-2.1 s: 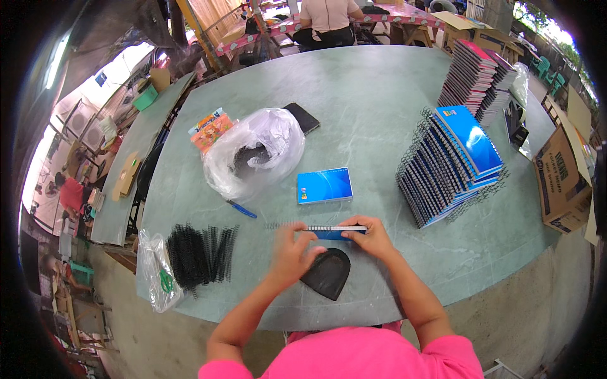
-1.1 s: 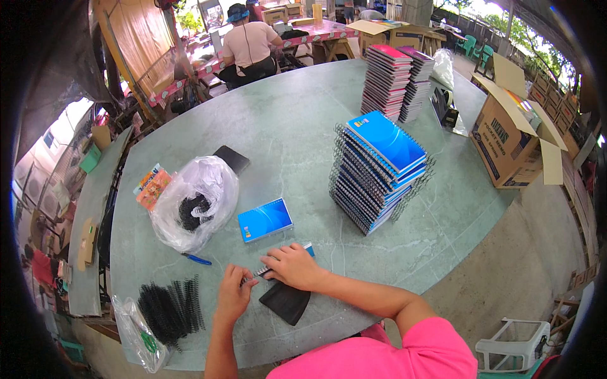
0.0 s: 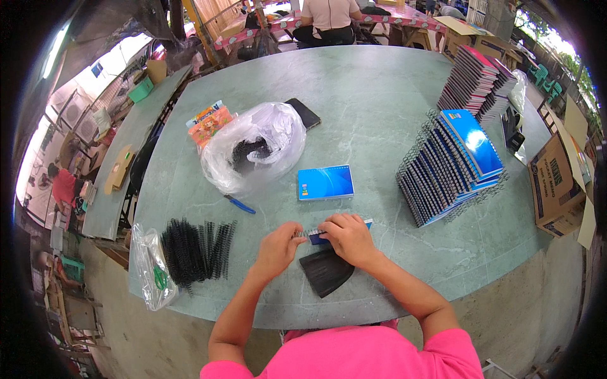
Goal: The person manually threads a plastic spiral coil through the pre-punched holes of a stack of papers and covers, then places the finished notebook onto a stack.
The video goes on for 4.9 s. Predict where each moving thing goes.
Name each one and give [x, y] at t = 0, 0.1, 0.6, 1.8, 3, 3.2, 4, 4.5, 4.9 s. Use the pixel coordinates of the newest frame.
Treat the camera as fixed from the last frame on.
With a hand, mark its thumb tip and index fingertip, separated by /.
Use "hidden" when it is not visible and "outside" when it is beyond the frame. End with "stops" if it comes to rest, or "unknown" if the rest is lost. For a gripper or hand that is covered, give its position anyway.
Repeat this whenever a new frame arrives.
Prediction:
black spiral coil: [303, 234] [303, 235] [300, 237] [294, 242] [295, 220] [298, 220] [304, 233] [300, 235] [298, 235]
black rubber pad: [327, 271] [327, 271] [327, 271] [330, 275] [315, 242] [317, 242] [326, 283] stops
left hand: [303, 242]/[297, 234] [301, 243]/[297, 235] [305, 243]/[302, 229] [326, 263]/[317, 246] [306, 229]/[306, 216] [309, 232]/[310, 221] [310, 238]/[310, 228] [299, 240]/[296, 231] [294, 240]/[290, 230]
right hand: [323, 238]/[321, 227] [322, 239]/[321, 228] [324, 238]/[328, 230] [318, 239]/[320, 230] [343, 231]/[340, 223] stops

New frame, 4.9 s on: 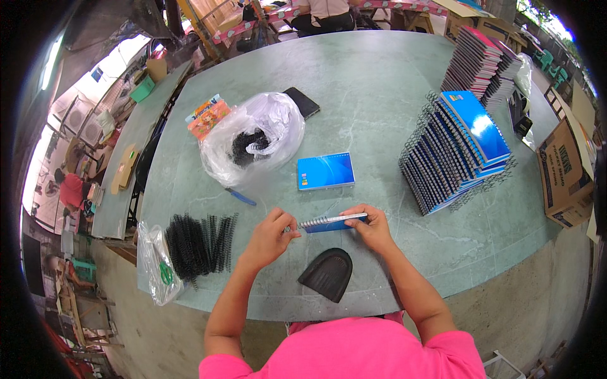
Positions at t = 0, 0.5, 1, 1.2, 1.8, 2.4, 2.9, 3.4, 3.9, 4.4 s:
blue notebook: [335, 225] [335, 224] [335, 224] [338, 221] [337, 220] [324, 222] [324, 228] [321, 228] [325, 235] [487, 122]
black spiral coil: [298, 226] [296, 223] [299, 221] [301, 215] [318, 209] [320, 218] [317, 224] [314, 223] [323, 230] [470, 123]
black rubber pad: [327, 275] [327, 275] [328, 258] [319, 243] [325, 239] [336, 279] stops
left hand: [294, 231]/[289, 221] [292, 226]/[284, 213] [323, 257]/[322, 243] [312, 235]/[310, 222] [314, 225]/[317, 212] [339, 262]/[342, 249] [350, 234]/[351, 224] [344, 232]/[347, 224] [304, 236]/[304, 227] [315, 214]/[311, 201]
right hand: [344, 224]/[343, 217] [345, 223]/[344, 216] [345, 217]/[345, 215] [346, 216]/[345, 215] [342, 221]/[341, 215] [337, 229]/[330, 219] [343, 233]/[337, 228] [340, 232]/[336, 228] [334, 236]/[328, 224] [475, 144]/[484, 129]

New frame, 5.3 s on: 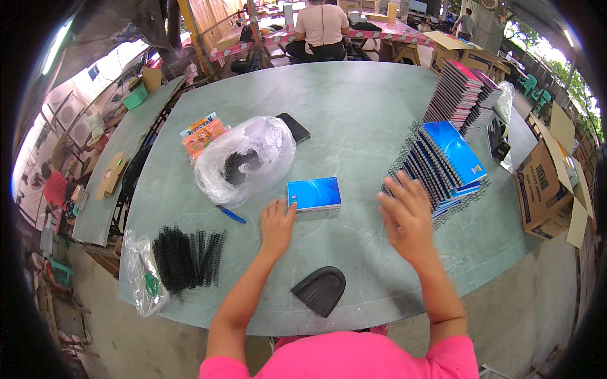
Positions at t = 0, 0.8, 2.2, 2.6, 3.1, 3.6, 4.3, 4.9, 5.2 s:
black rubber pad: [320, 291] [320, 291] [320, 291] [320, 291] [320, 291] [320, 291] [320, 291] [303, 243] [311, 253]
blue notebook: [314, 193] [342, 237] [333, 238] [340, 238] [341, 239] [338, 240] [335, 235] [330, 235] [330, 235]
black spiral coil: hidden hidden [271, 239] [288, 252] [285, 245] [284, 241] [283, 236] [282, 225] [298, 224]
left hand: [293, 219]/[290, 203] [307, 255]/[309, 254] [287, 245]/[284, 237] [304, 252]/[301, 238] [304, 247]/[300, 245] [296, 245]/[290, 239] [311, 264]/[308, 251] [297, 240]/[301, 224] [305, 243]/[310, 228]
right hand: [383, 210]/[380, 199] [345, 226]/[343, 220] [301, 243]/[313, 239] [305, 244]/[316, 239] [309, 244]/[318, 240] [311, 243]/[313, 237] [306, 239]/[304, 228] [336, 239]/[333, 230] [335, 242]/[330, 232]

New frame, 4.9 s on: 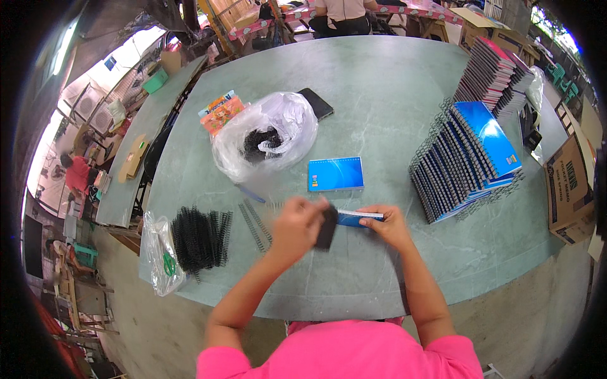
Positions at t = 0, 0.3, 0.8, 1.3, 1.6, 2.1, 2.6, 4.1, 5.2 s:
black rubber pad: [323, 226] [330, 238] [342, 226] [342, 281] stops
blue notebook: [354, 218] [354, 218] [356, 219] [344, 221] [349, 222] [343, 220] [346, 223] [494, 138] [494, 138]
black spiral coil: [303, 206] [321, 204] [327, 208] [335, 218] [341, 216] [338, 216] [336, 218] [480, 142] [480, 142]
left hand: [318, 223]/[323, 205] [326, 226]/[332, 210] [334, 222]/[337, 209] [351, 261]/[353, 249] [347, 225]/[349, 214] [366, 230]/[367, 220] [350, 225]/[349, 217] [348, 251]/[350, 245] [340, 234]/[340, 223]
right hand: [360, 223]/[357, 212] [358, 225]/[354, 214] [354, 230]/[350, 215] [350, 228]/[343, 216] [350, 225]/[345, 214] [355, 230]/[349, 225] [352, 226]/[354, 219] [453, 127]/[449, 104] [347, 190]/[344, 182]

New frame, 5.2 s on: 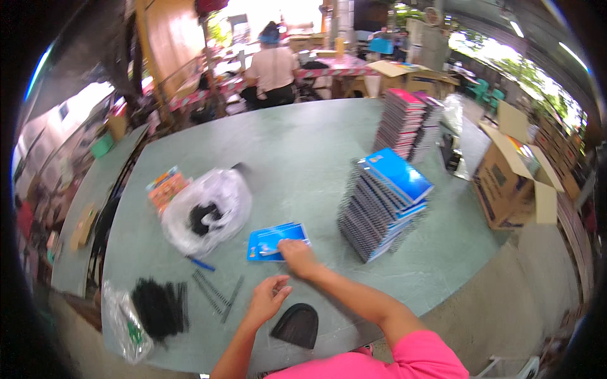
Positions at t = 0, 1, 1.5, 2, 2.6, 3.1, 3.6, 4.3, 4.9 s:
blue notebook: [282, 241] [284, 240] [285, 240] [285, 240] [280, 240] [290, 277] [290, 277] [299, 280] [300, 271]
black spiral coil: [232, 298] [232, 298] [232, 298] [232, 298] [232, 298] [232, 298] [232, 298] [232, 298] [250, 288]
left hand: [288, 289]/[285, 279] [291, 300]/[289, 293] [293, 300]/[292, 292] [294, 300]/[292, 293] [288, 293]/[283, 284] [285, 284]/[278, 275] [282, 283]/[273, 272] [278, 294]/[274, 285] [263, 289]/[259, 281]
right hand: [286, 250]/[283, 244] [292, 254]/[286, 246] [293, 253]/[285, 245] [293, 253]/[284, 245] [289, 240]/[282, 231] [297, 272]/[300, 262] [298, 281]/[299, 271] [279, 291]/[274, 283] [269, 278]/[274, 274]

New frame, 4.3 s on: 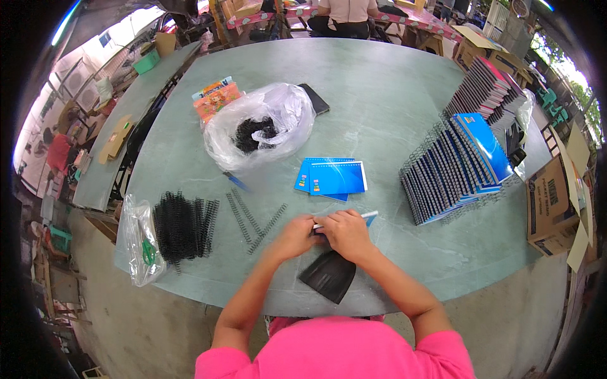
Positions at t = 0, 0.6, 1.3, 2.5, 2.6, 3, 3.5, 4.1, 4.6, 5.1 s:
black rubber pad: [329, 276] [329, 276] [329, 276] [291, 206] [304, 232] [295, 210] [306, 210] [332, 241] [330, 253] [330, 253]
blue notebook: [343, 224] [348, 214] [338, 213] [330, 212] [328, 213] [331, 215] [331, 217] [324, 214] [327, 217] [333, 216]
black spiral coil: [267, 228] [290, 222] [284, 220] [292, 207] [289, 209] [294, 208] [300, 210] [314, 208] [320, 214] [322, 212]
left hand: [316, 233]/[314, 222] [303, 225]/[301, 216] [295, 221]/[288, 217] [290, 216]/[286, 195] [294, 223]/[296, 205] [294, 214]/[296, 196] [303, 215]/[305, 196] [325, 233]/[328, 218] [323, 226]/[323, 210] [324, 223]/[323, 210]
right hand: [320, 232]/[317, 221] [311, 214]/[319, 210] [304, 216]/[306, 208] [334, 211]/[335, 204] [333, 215]/[333, 206] [334, 221]/[332, 212] [331, 225]/[327, 214] [332, 227]/[323, 213] [331, 222]/[327, 212] [338, 218]/[334, 211]

